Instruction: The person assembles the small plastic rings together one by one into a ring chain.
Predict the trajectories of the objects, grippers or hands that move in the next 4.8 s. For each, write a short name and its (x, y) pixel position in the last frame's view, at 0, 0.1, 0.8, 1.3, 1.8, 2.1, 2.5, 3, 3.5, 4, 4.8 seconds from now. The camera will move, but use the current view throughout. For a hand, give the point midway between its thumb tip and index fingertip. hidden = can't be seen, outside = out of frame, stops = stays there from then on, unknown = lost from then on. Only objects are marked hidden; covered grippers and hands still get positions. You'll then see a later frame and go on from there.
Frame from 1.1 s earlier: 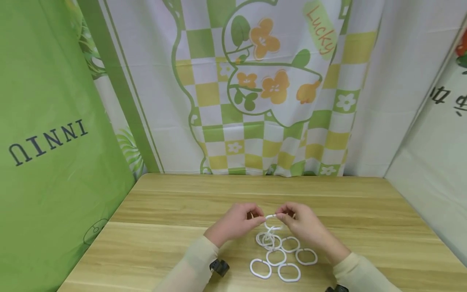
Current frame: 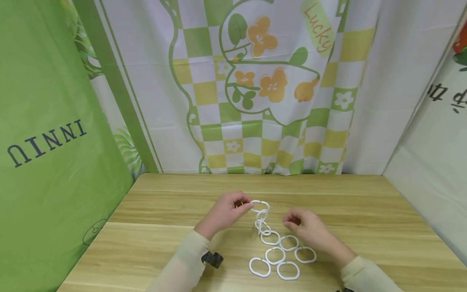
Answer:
white plastic ring chain: (263, 223) (264, 222) (257, 219) (259, 221) (262, 226) (263, 228) (263, 230) (262, 234) (262, 234) (264, 235) (268, 236)
white plastic ring: (289, 243) (289, 243) (289, 243) (292, 245) (287, 233) (285, 231) (280, 227) (277, 229) (277, 230) (276, 232) (275, 223)
left hand: (257, 205) (255, 204) (251, 200) (254, 203) (258, 208) (260, 210) (264, 215) (268, 220) (268, 221) stops
right hand: (286, 222) (288, 225) (295, 237) (296, 236) (291, 224) (288, 222) (284, 218) (282, 219) (281, 221) (281, 223) (281, 215)

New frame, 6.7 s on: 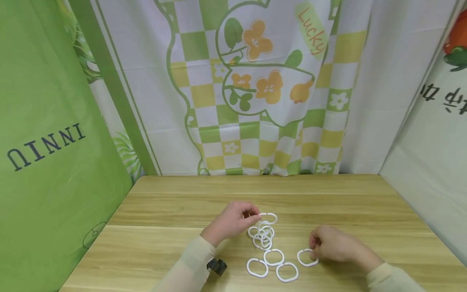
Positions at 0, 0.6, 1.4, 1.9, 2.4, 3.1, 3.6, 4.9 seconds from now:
white plastic ring: (267, 219) (268, 221) (269, 223) (272, 226) (274, 230) (272, 231) hidden hidden
white plastic ring: (308, 257) (308, 263) (292, 244) (287, 237) (281, 233) (277, 234) (276, 226) (265, 218)
left hand: (263, 217) (265, 219) (266, 220) (268, 223) (270, 225) (270, 225) (270, 224) (262, 214)
right hand: (314, 252) (309, 252) (296, 234) (292, 227) (286, 223) (283, 225) (282, 218) (278, 223)

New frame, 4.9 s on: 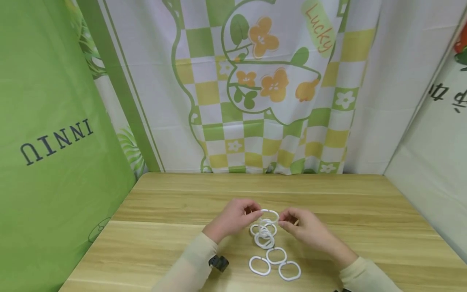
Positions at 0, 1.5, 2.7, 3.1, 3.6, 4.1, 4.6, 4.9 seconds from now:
white plastic ring: (269, 217) (264, 210) (269, 219) (269, 220) (271, 226) stops
white plastic ring: (277, 255) (280, 259) (280, 235) (280, 232) (278, 229) stops
left hand: (265, 213) (260, 208) (265, 214) (265, 216) (269, 221) stops
right hand: (282, 222) (284, 250) (284, 226) stops

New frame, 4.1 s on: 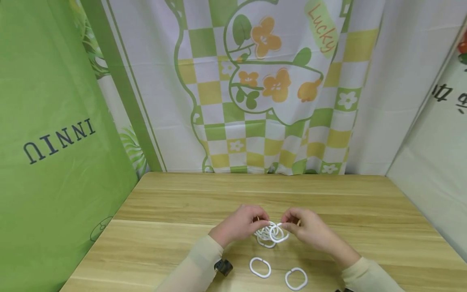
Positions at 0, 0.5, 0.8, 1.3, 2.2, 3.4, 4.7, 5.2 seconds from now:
white plastic ring: (279, 233) (278, 235) (278, 232) (279, 228) (274, 223) stops
white plastic ring: (296, 279) (296, 279) (296, 279) (296, 279) (296, 279) (297, 278) (295, 263) (293, 250)
right hand: (285, 225) (285, 227) (285, 225) (286, 221) (286, 222) (300, 268) (295, 252) (297, 241)

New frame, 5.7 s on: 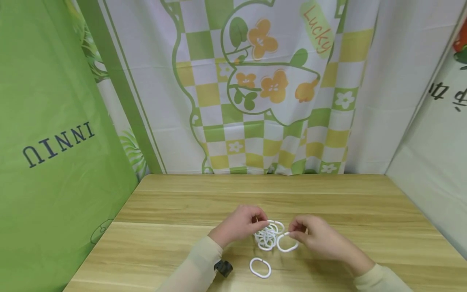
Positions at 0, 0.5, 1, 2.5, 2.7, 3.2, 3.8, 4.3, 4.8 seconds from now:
white plastic ring: (287, 242) (286, 239) (283, 237) (283, 236) (283, 233) (281, 226) (272, 221) (266, 212) (264, 209)
left hand: (271, 223) (273, 227) (274, 229) (274, 230) (274, 231) (275, 228) (267, 219) (262, 210) (260, 206)
right hand: (292, 233) (290, 230) (287, 227) (287, 227) (287, 224) (287, 218) (285, 219) (278, 230) (274, 254)

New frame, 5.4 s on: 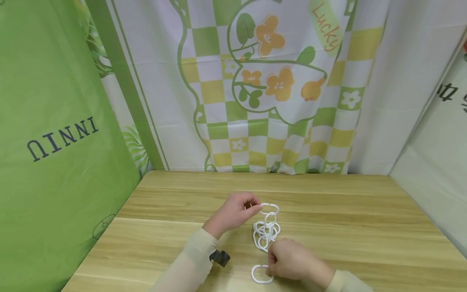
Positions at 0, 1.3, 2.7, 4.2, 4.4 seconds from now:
white plastic ring chain: (266, 230) (268, 235) (268, 239) (282, 237) (284, 229)
white plastic ring: (269, 209) (272, 220) (275, 226) (308, 224) (313, 219)
white plastic ring: (263, 274) (276, 242) (286, 228) (317, 211) (324, 208)
left hand: (264, 207) (270, 215) (274, 220) (260, 224) (258, 223)
right hand: (273, 268) (281, 232) (288, 216) (322, 201) (330, 198)

